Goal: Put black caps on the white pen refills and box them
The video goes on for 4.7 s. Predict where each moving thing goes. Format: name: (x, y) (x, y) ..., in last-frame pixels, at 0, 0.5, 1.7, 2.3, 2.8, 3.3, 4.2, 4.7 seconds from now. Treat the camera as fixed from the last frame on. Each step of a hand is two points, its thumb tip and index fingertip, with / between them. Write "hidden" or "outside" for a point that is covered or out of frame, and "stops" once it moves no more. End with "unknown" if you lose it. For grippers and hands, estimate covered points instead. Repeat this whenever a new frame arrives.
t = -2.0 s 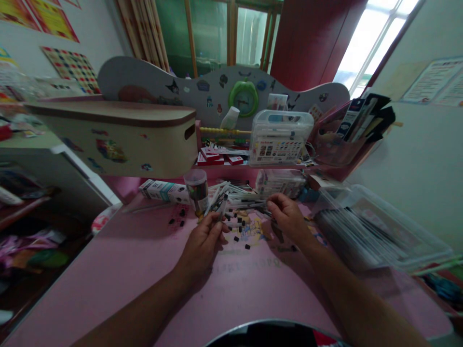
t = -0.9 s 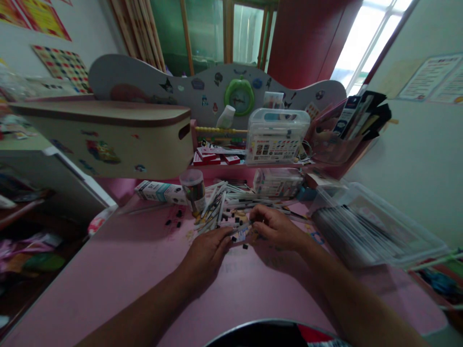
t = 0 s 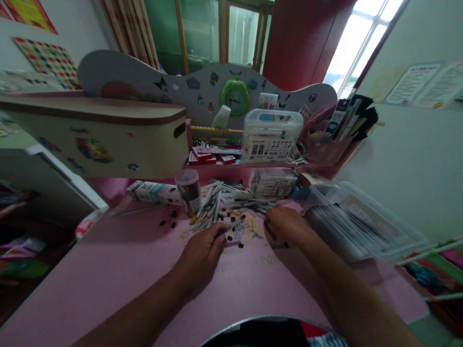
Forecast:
white pen: (229, 227) (210, 221) (209, 225) (211, 225) (211, 225) (224, 227) hidden hidden
left hand: (225, 235)/(231, 232) (218, 222)/(213, 219) (219, 221)/(219, 221) (219, 223)/(219, 222) (221, 223)/(217, 223) (231, 235)/(229, 228) (230, 235)/(228, 229) (221, 228)/(220, 225)
right hand: (273, 223)/(271, 227) (251, 224)/(249, 225) unknown

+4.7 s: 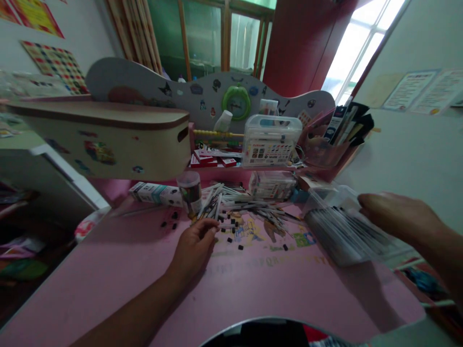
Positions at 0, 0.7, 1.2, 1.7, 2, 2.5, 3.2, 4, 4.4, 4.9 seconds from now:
white pen: hidden hidden (208, 221) (197, 223) (205, 223) (206, 222) (203, 221) (206, 224) (210, 230) (208, 225)
thin black ink refill: hidden hidden hidden hidden hidden hidden (244, 226) (234, 229) hidden hidden
left hand: (221, 229)/(221, 227) (204, 220)/(202, 216) (208, 223)/(207, 216) (212, 223)/(215, 222) (212, 220)/(218, 227) (221, 224)/(222, 229) (210, 221)/(210, 221) (214, 225)/(213, 223) (225, 231)/(224, 232) (214, 224)/(214, 226)
right hand: (359, 214)/(364, 218) (226, 225)/(218, 221) (218, 214)/(214, 217) (237, 214)/(225, 206) (276, 210)/(275, 214) (274, 220)/(273, 223) (265, 223)/(270, 229) (243, 239)/(242, 246) (236, 246)/(236, 255) (241, 250)/(240, 250)

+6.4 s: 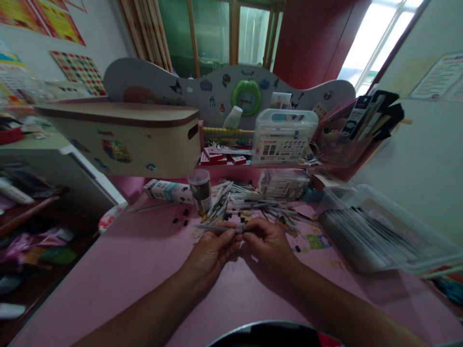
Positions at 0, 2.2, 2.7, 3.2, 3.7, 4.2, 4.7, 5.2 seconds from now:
white pen: (219, 229) (222, 225) (222, 225) (222, 225) (223, 225) (226, 245) (225, 234) (246, 234)
left hand: (234, 231)/(232, 226) (228, 225)/(226, 222) (228, 225)/(226, 222) (228, 227)/(227, 222) (227, 225)/(227, 222) (227, 225)/(230, 225) (229, 227)/(237, 227) (246, 242)/(250, 239)
right hand: (244, 236)/(242, 235) (252, 238)/(251, 243) unknown

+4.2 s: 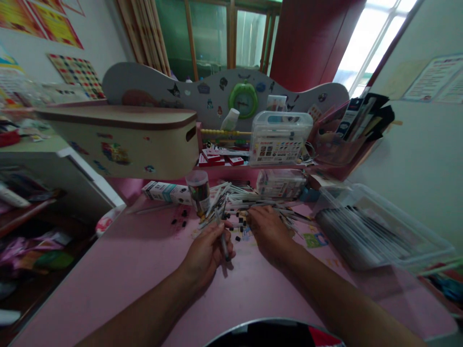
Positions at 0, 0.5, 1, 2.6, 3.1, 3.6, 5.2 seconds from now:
white pen: (224, 245) (223, 235) (244, 234) (243, 237) (244, 237) (244, 245) (338, 209)
left hand: (225, 225)/(228, 226) (227, 227)/(235, 227) (244, 241)/(248, 238) (248, 244)/(252, 243) (249, 244)/(256, 246) (246, 256)/(255, 254) (223, 222)/(224, 221)
right hand: (252, 219)/(245, 216) (252, 224)/(248, 224) (253, 215)/(256, 212) (246, 225)/(248, 229) (245, 227)/(247, 230) (250, 250)/(247, 250) (333, 214)/(331, 213)

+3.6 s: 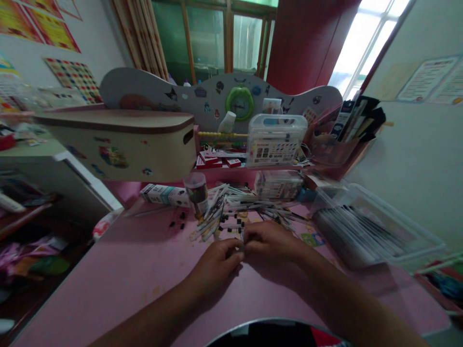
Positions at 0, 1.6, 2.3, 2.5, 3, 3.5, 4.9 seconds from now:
white pen: (242, 246) (333, 208) hidden hidden hidden hidden hidden
left hand: (244, 256)/(252, 255) (221, 223)/(222, 222) unknown
right hand: (248, 250)/(245, 251) (329, 213)/(327, 212) (276, 207)/(271, 209) (269, 208)/(267, 209) (269, 207)/(266, 203) (255, 205)/(252, 202) (248, 234)/(241, 239)

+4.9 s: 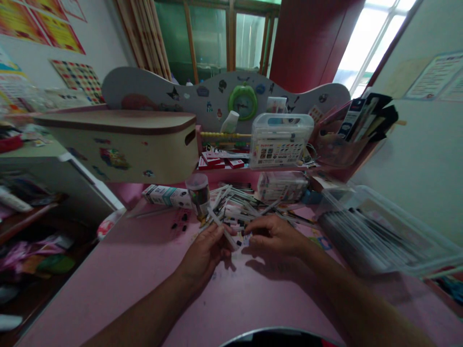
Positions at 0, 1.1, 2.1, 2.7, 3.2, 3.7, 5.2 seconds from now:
thin black ink refill: hidden (265, 210) (249, 219) hidden hidden hidden hidden
left hand: (226, 226)/(232, 232) (221, 225)/(219, 225) (213, 223)/(214, 219) (225, 229)/(226, 228) (216, 224)/(221, 223) (221, 228)/(223, 224) (228, 229)/(228, 225)
right hand: (252, 238)/(244, 243) (277, 213)/(282, 220) (265, 217)/(269, 224) (238, 244)/(244, 248) (235, 245)/(235, 249) (241, 232)/(245, 232) unknown

